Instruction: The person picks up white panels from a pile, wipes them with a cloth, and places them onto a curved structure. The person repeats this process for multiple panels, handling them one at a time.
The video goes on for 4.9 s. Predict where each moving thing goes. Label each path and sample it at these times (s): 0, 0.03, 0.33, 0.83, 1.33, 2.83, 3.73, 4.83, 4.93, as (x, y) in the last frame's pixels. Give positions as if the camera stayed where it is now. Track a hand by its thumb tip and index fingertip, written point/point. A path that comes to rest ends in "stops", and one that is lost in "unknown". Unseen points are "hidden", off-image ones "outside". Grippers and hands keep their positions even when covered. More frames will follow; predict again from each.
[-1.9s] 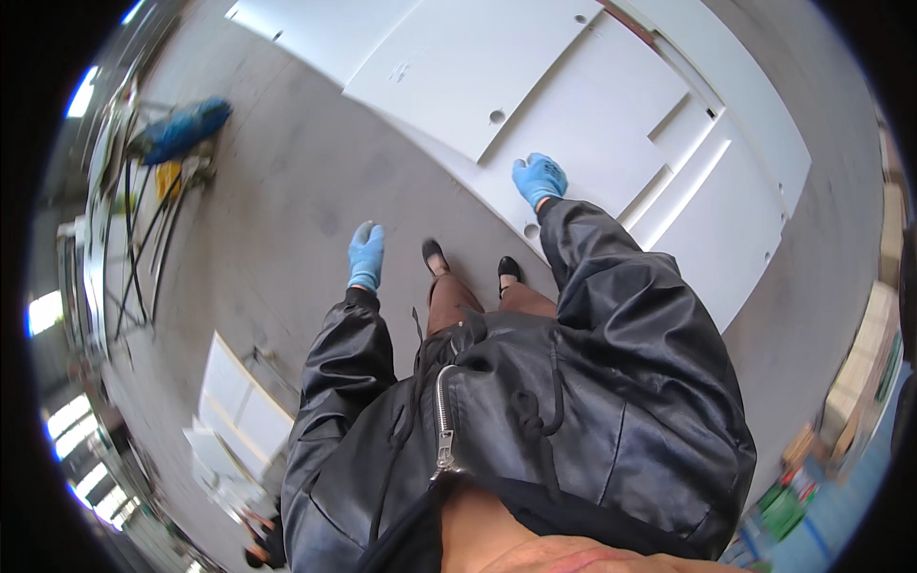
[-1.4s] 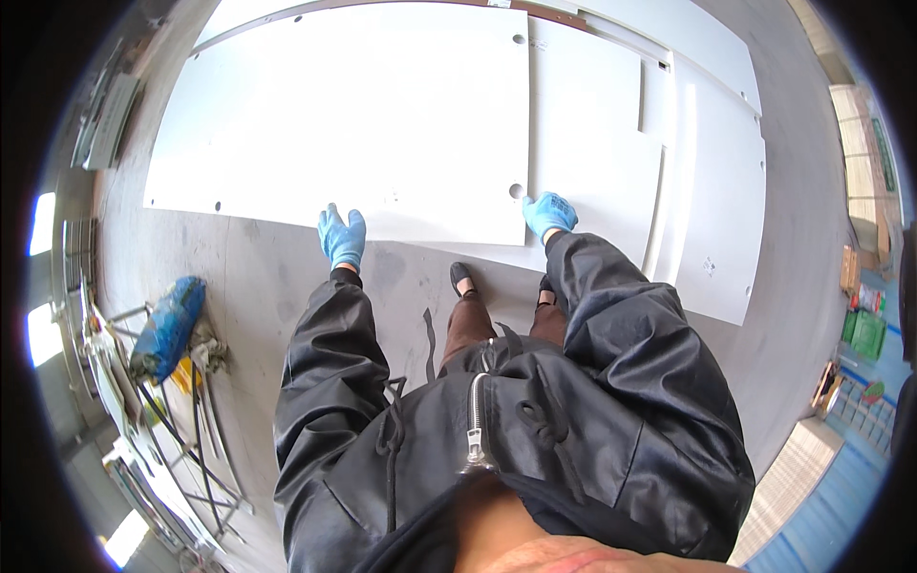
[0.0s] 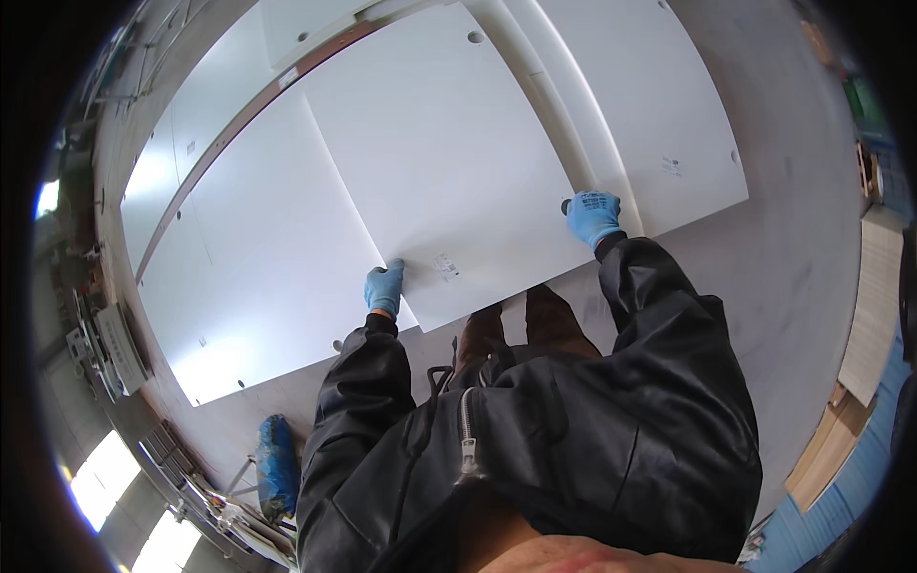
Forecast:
white panel with two hinge holes: (437, 160) (445, 157) (495, 138) (492, 153) (515, 152) (512, 140) (510, 136) (533, 157) (532, 159)
left hand: (394, 263)/(392, 281) (401, 259)/(398, 277) (430, 246)/(420, 265) (400, 212)/(384, 224) (395, 149)/(388, 169) (400, 151)/(388, 171) (397, 148)/(383, 168) (495, 296)/(504, 246) (492, 291)/(508, 249)
right hand: (568, 206)/(577, 212) (578, 206)/(585, 213) (610, 206)/(612, 212) (605, 267)/(608, 283) (604, 246)/(601, 255) (600, 249)/(596, 262) (603, 245)/(597, 256) (606, 236)/(597, 245) (606, 235)/(597, 244)

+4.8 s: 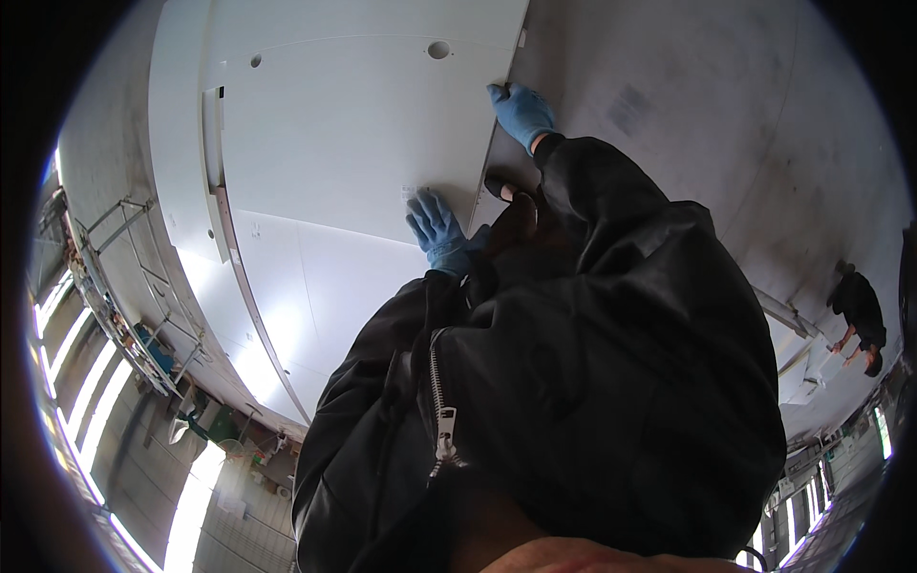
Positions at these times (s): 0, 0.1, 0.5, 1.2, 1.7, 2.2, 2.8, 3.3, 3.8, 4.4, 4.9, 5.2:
white panel with two hinge holes: (351, 132) (353, 132) (353, 136) (358, 136) (354, 137) (345, 137) (331, 146) (331, 146) (331, 146) hidden hidden hidden
left hand: (478, 222)/(430, 190) (472, 220)/(434, 189) (462, 220)/(436, 191) (472, 221)/(434, 191) (472, 223)/(434, 191) (473, 222)/(434, 191) (475, 215)/(437, 190) (476, 254)/(426, 257) (544, 369)/(533, 374) (610, 365)/(619, 353) (618, 393)/(624, 384) (609, 448)/(615, 441)
right hand: (490, 85)/(504, 95) (490, 84)/(504, 95) (491, 82)/(503, 90) (490, 81)/(507, 92) (489, 83)/(509, 92) (495, 83)/(512, 92) (501, 79)/(517, 91) (499, 105)/(529, 111) (486, 301)/(493, 294) (493, 400)/(492, 392) (541, 446)/(540, 439) (545, 460)/(546, 455)

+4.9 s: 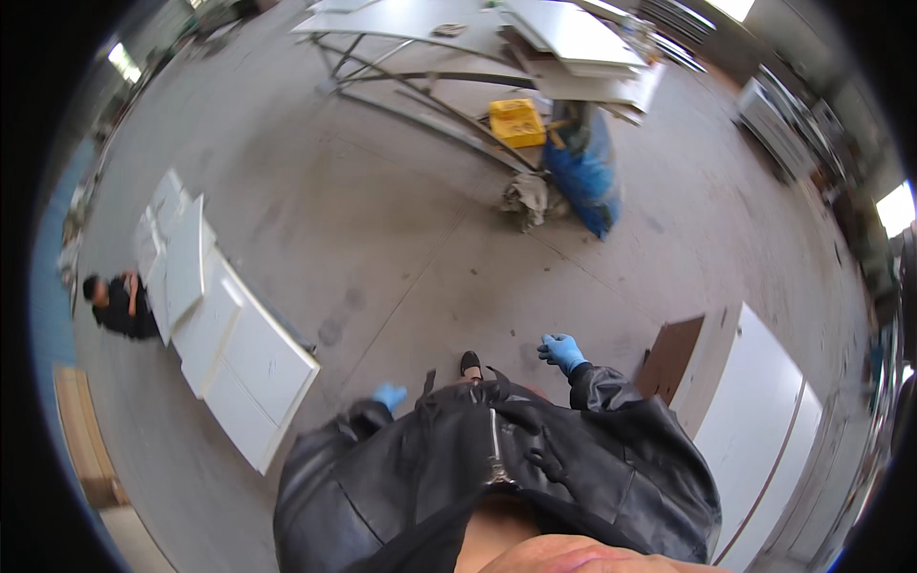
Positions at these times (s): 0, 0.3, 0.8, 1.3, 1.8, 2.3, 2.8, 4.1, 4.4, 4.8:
left hand: (408, 390)/(400, 391) (420, 264)/(410, 263) (396, 282)/(392, 295) (333, 232)/(331, 243) (272, 236)/(271, 250) (237, 256)/(236, 270) (199, 232)/(189, 236) (188, 319)/(188, 321) (202, 259)/(209, 260) (208, 298)/(212, 310)
right hand: (544, 336)/(542, 343) (545, 267)/(542, 276) (502, 155)/(502, 164) (428, 177)/(435, 180) (358, 165)/(360, 161) (256, 174)/(263, 177) (238, 193)/(245, 194) (226, 210)/(234, 207) (231, 209)/(238, 208) (226, 198)/(232, 198)

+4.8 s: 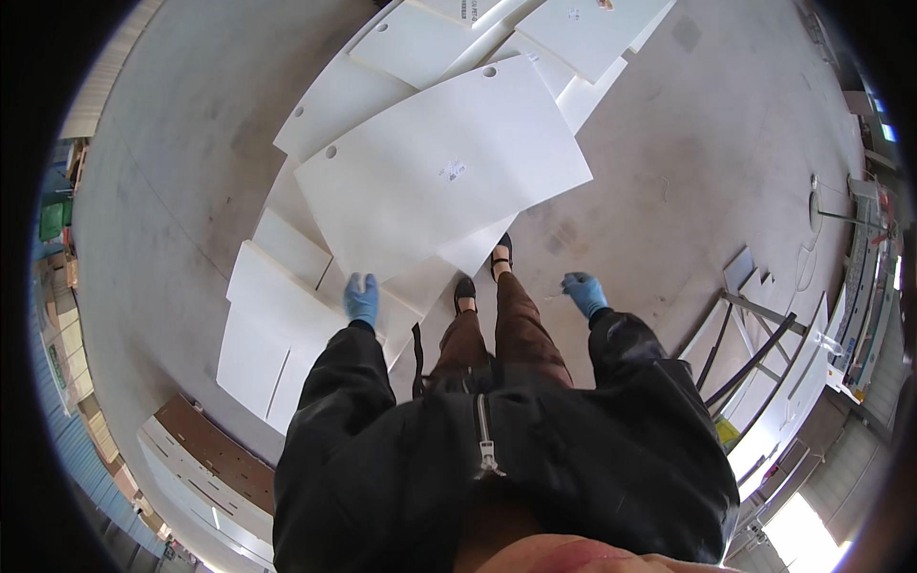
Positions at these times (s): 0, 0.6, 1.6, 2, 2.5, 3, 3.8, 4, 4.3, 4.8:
white panel with printed film backing: (437, 165) (441, 168) (588, 329) (645, 419) (659, 464) (667, 471) stops
beige wiping cloth: (630, 559) (630, 559) (630, 559) (630, 559) (630, 559) (630, 559) (627, 557) (626, 560) (659, 555) (689, 521)
left hand: (371, 274)/(357, 274) (321, 238)/(329, 253) (487, 155)/(469, 137) (689, 282)/(679, 260) (739, 392)/(723, 377) (740, 416)/(729, 402) (742, 406)/(739, 392) (735, 404)/(730, 392) (722, 416)/(723, 395) (720, 420)/(718, 404)
right hand: (567, 272)/(567, 276) (573, 140)/(578, 161) (599, 446)/(577, 440) (583, 508)/(567, 498) (577, 527)/(564, 515) (589, 528)/(580, 517) (609, 537)/(604, 546) (607, 546)/(602, 550) (639, 539)/(638, 543) (679, 500)/(681, 504)

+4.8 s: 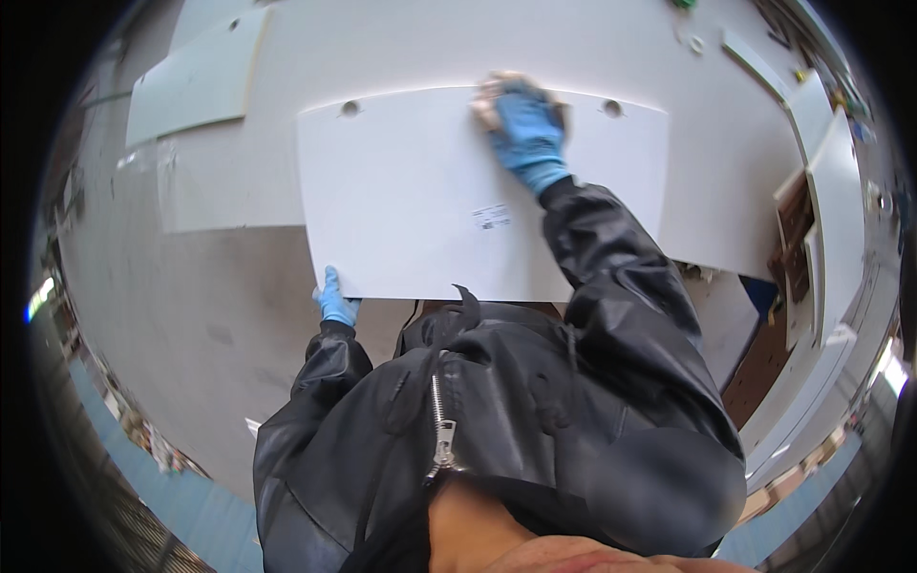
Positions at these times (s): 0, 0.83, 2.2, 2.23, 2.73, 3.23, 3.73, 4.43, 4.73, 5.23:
white panel with printed film backing: (480, 193) (469, 175) (484, 184) (484, 183) (480, 185) (477, 191) (483, 191) (475, 192) (479, 193) (483, 186)
beige wiping cloth: (513, 100) (323, 242) (326, 253) (324, 271) (609, 252) (630, 262) (433, 263) (656, 126) (640, 219) (329, 158)
left hand: (330, 267)/(327, 271) (303, 290)/(346, 265) (308, 276)/(343, 267) (305, 275)/(342, 267) (316, 269)/(337, 260) (313, 272)/(330, 264) (310, 271)/(328, 264) (309, 273)/(327, 268) (313, 272)/(334, 265) (298, 279)/(345, 265)
right hand: (501, 120)/(510, 90) (327, 257)/(306, 248) (341, 241)/(334, 222) (322, 273)/(307, 259) (580, 254)/(606, 237) (600, 262)/(619, 244) (419, 288)/(407, 261) (633, 137)/(656, 115) (606, 224)/(637, 209) (309, 162)/(321, 153)

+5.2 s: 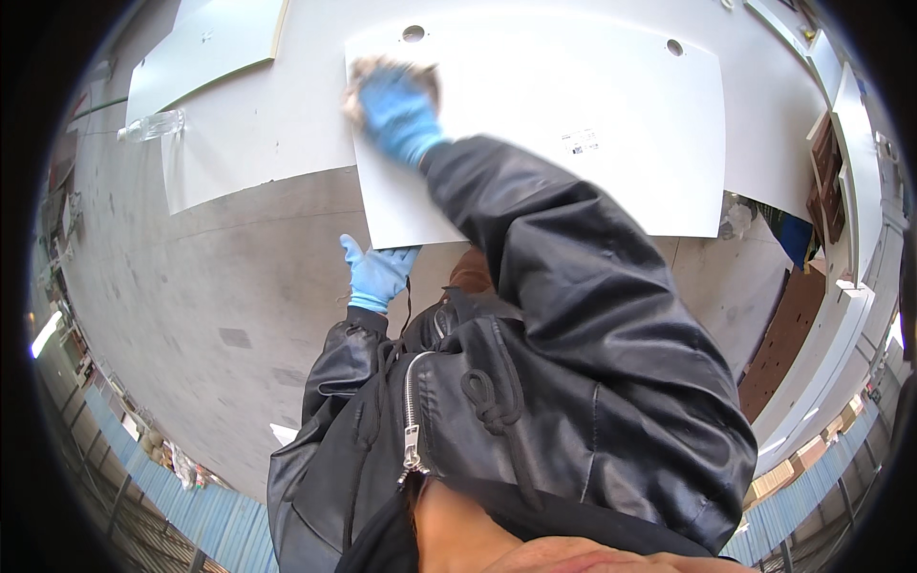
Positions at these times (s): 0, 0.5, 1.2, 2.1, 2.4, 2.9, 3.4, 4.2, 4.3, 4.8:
white panel with printed film backing: (547, 126) (541, 126) (530, 135) (548, 133) (555, 130) (622, 39) outside (555, 94) stops
beige wiping cloth: (387, 86) (592, 202) (775, 161) (757, 127) stops
left hand: (340, 237)/(395, 219) (334, 232)/(389, 221) (337, 231)/(375, 217) (359, 159)/(369, 183) (348, 159)/(358, 169) (263, 109)/(243, 73) (242, 24)/(247, 24) (350, 78)/(332, 101) (350, 76)/(337, 100) (309, 86)/(303, 109)
right hand: (363, 89)/(377, 81) (576, 224)/(579, 206) (785, 166)/(793, 161) (719, 181)/(706, 205) (739, 192)/(728, 193) (822, 143)/(817, 122) (772, 49)/(758, 45) (712, 93)/(715, 116) (709, 91)/(716, 114) (716, 88)/(720, 107)

